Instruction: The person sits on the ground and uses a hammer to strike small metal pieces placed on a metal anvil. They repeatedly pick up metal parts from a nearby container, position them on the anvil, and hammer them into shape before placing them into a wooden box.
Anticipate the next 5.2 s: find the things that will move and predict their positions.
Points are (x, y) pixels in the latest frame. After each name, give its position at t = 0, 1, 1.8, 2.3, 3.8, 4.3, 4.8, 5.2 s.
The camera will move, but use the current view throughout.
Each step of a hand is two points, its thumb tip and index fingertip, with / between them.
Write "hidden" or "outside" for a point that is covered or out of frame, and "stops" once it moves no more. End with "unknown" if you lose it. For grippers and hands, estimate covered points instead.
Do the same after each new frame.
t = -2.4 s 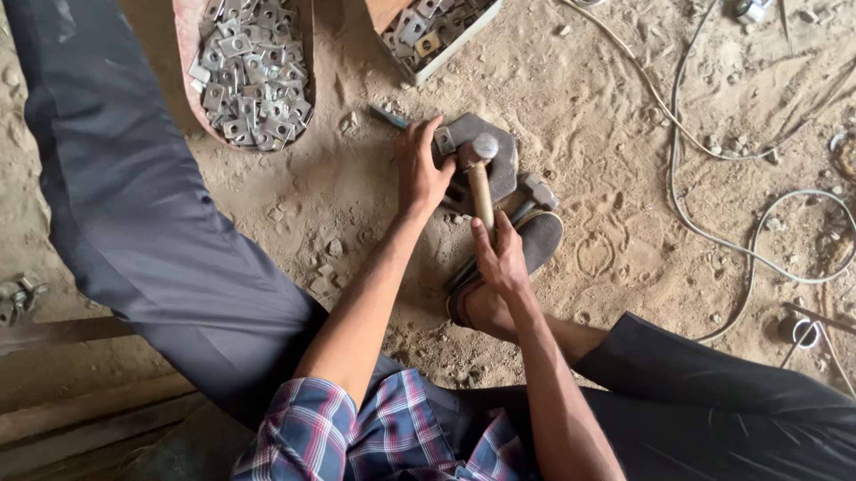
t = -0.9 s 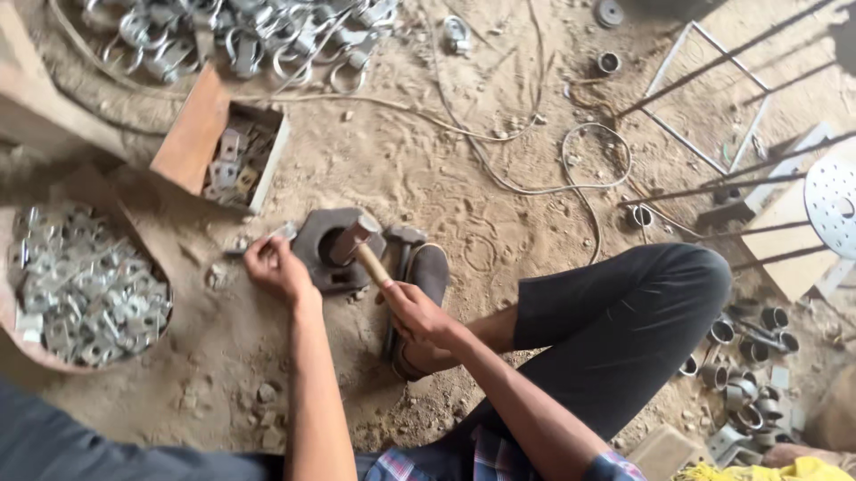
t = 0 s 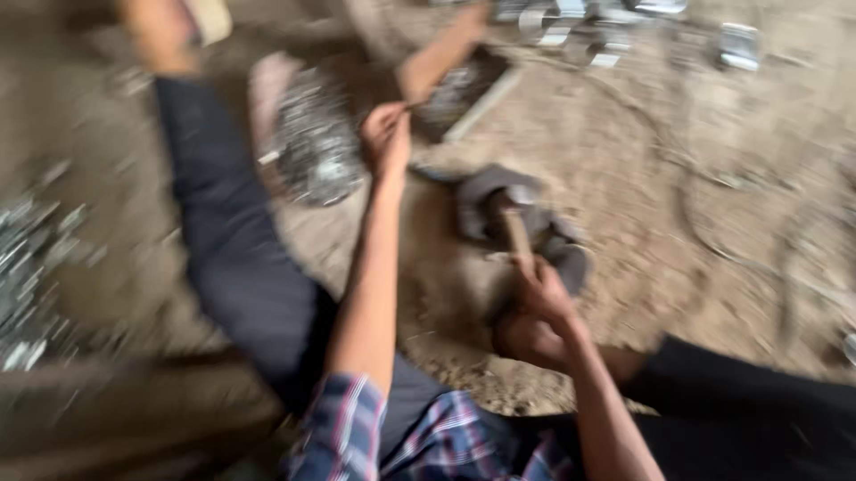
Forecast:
hammer with wooden handle: (518, 232) (505, 229) (494, 224) (508, 231) (524, 233) (521, 231) (521, 232) (515, 229)
small metal plate with hole: hidden hidden hidden (439, 214) (497, 224) (480, 217) stops
left hand: (405, 112)/(401, 105) (330, 163)/(328, 160) (313, 144)/(312, 141) (419, 202)/(425, 202) (462, 215)/(463, 215) (460, 212)/(451, 206) (452, 212)/(447, 210) (455, 216)/(448, 218)
right hand: (523, 265)/(516, 265) (506, 255)/(516, 226) (494, 246)/(507, 221) (515, 250)/(517, 223) (522, 275)/(561, 225) (520, 266)/(559, 218) stops

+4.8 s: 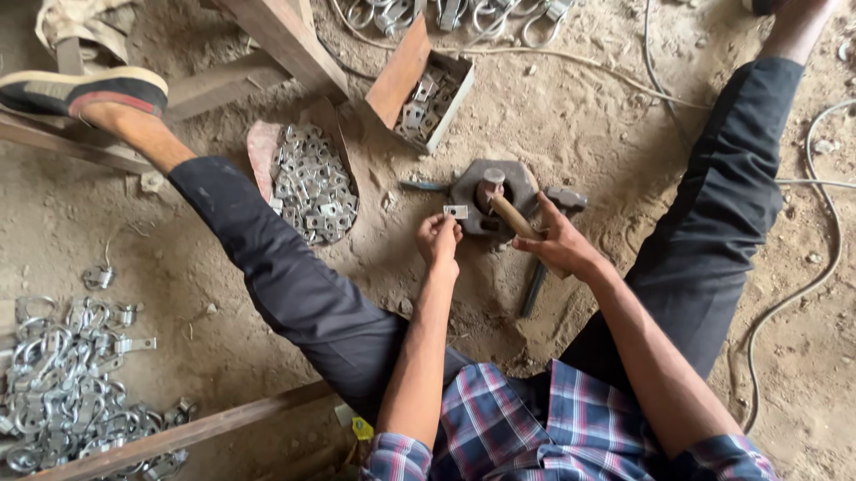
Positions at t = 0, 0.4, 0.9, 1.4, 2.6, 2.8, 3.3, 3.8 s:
hammer with wooden handle: (511, 215) (505, 214) (506, 214) (497, 213) (501, 225) (507, 221) (511, 221) (486, 220)
left hand: (451, 216)/(447, 216) (456, 219)/(451, 223) (462, 216)/(453, 209) (458, 211)/(445, 204) (456, 219)/(451, 213) (456, 219)/(450, 213) (455, 209)/(458, 207) (423, 212)/(424, 208)
right hand: (515, 247)/(544, 191) (512, 249)/(542, 193) (520, 240)/(510, 198) (494, 253)/(502, 196) (513, 261)/(502, 205) (511, 256)/(507, 204) (516, 255)/(511, 207) (492, 249)/(484, 211)

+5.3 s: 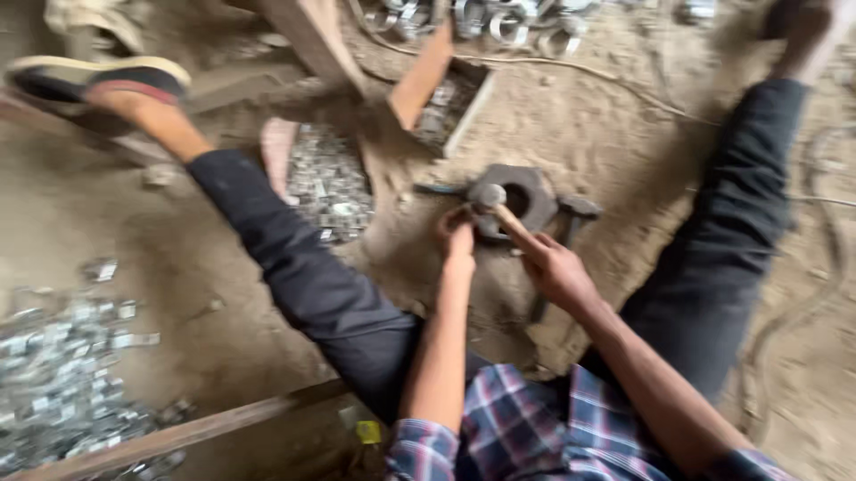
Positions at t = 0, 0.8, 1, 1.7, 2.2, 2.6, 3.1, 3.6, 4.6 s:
hammer with wooden handle: (512, 227) (521, 227) (529, 222) (500, 231) (519, 217) (542, 209) (536, 216) (522, 202) (509, 211)
small metal plate with hole: hidden (481, 214) (485, 212) (483, 209) (480, 206) (483, 196) (479, 192) (473, 193) (484, 206)
left hand: (463, 215)/(456, 207) (468, 218)/(466, 215) (446, 218)/(462, 215) (432, 222)/(447, 215) (476, 215)/(472, 208) (477, 199)/(467, 192) (498, 203)/(473, 186) (439, 214)/(439, 203) (484, 213)/(470, 187)
right hand: (525, 260)/(511, 227) (530, 256)/(519, 217) (531, 248)/(529, 210) (512, 259)/(498, 223) (528, 247)/(520, 205) (544, 242)/(546, 199) (538, 249)/(540, 209) (526, 233)/(524, 191) (520, 237)/(511, 199)

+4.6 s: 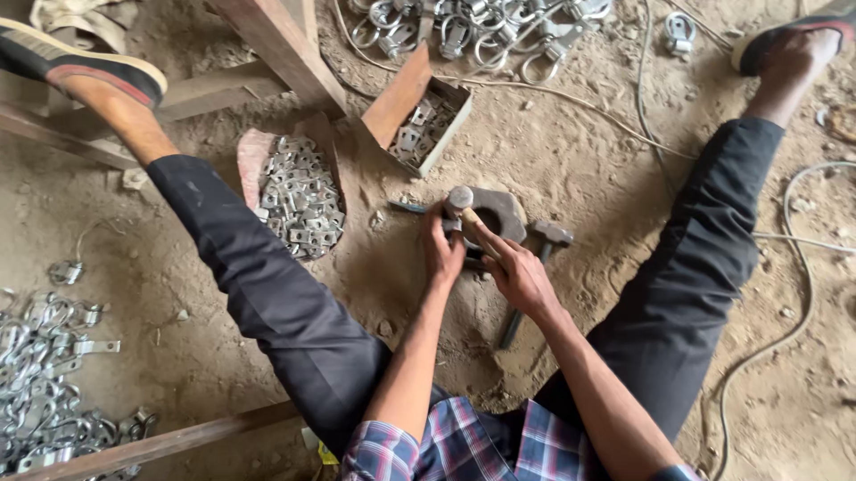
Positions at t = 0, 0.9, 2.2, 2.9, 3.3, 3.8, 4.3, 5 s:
hammer with wooden handle: (477, 231) (538, 237) (526, 227) (517, 250) (517, 252) (513, 249) stops
small metal plate with hole: (452, 224) hidden (454, 213) (438, 239) (457, 219) (462, 212) stops
hexagonal metal anvil block: (486, 224) (478, 232) (479, 229) (468, 244) stops
left hand: (455, 228)/(443, 202) (459, 215)/(447, 207) (462, 228)/(444, 210) (451, 242)/(428, 230) (464, 225)/(447, 204) (472, 223)/(451, 199) stops
right hand: (486, 258)/(480, 219) (538, 268)/(538, 227) (525, 258)/(529, 216) (512, 287)/(519, 237) (513, 287)/(519, 237) (512, 287)/(516, 237) (516, 285)/(519, 235) (508, 285)/(514, 237)

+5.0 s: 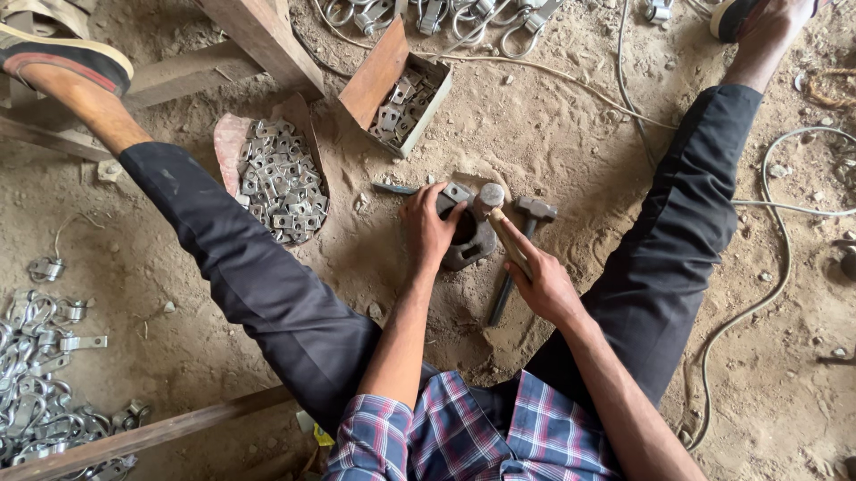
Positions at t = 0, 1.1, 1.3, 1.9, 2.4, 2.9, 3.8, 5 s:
left hand: (466, 203)/(444, 182) (452, 201)/(442, 186) (450, 201)/(442, 187) (438, 201)/(439, 183) (421, 205)/(423, 179) (419, 208)/(421, 182) (411, 201)/(414, 189) (412, 200)/(413, 190)
right hand: (504, 267)/(507, 218) (507, 266)/(508, 218) (507, 264)/(508, 216) (515, 261)/(510, 214) (519, 258)/(511, 212) (516, 257)/(512, 213) stops

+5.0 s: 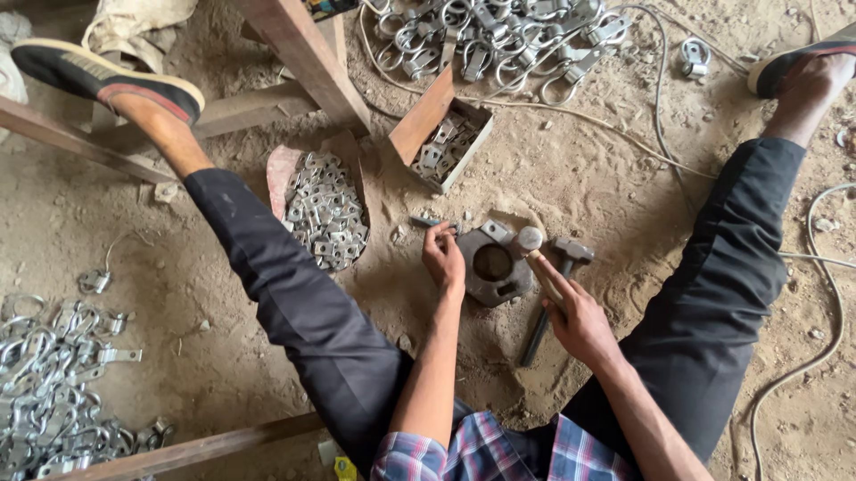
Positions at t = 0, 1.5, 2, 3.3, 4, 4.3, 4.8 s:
hammer with wooden handle: (542, 271) (545, 270) (541, 242) (558, 261) (567, 276) stops
small metal plate with hole: (496, 231) (496, 231) (496, 231) (505, 234) (486, 236) (486, 246) (492, 241)
left hand: (446, 236)/(448, 227) (450, 235)/(453, 225) (439, 236)/(445, 226) (489, 245)/(493, 232) (492, 240)/(483, 227) (487, 247)/(485, 228) (501, 244)/(494, 226)
right hand: (546, 302)/(544, 257) (543, 298)/(547, 255) (541, 266)/(547, 229) (559, 289)/(556, 246) (569, 306)/(565, 258) stops

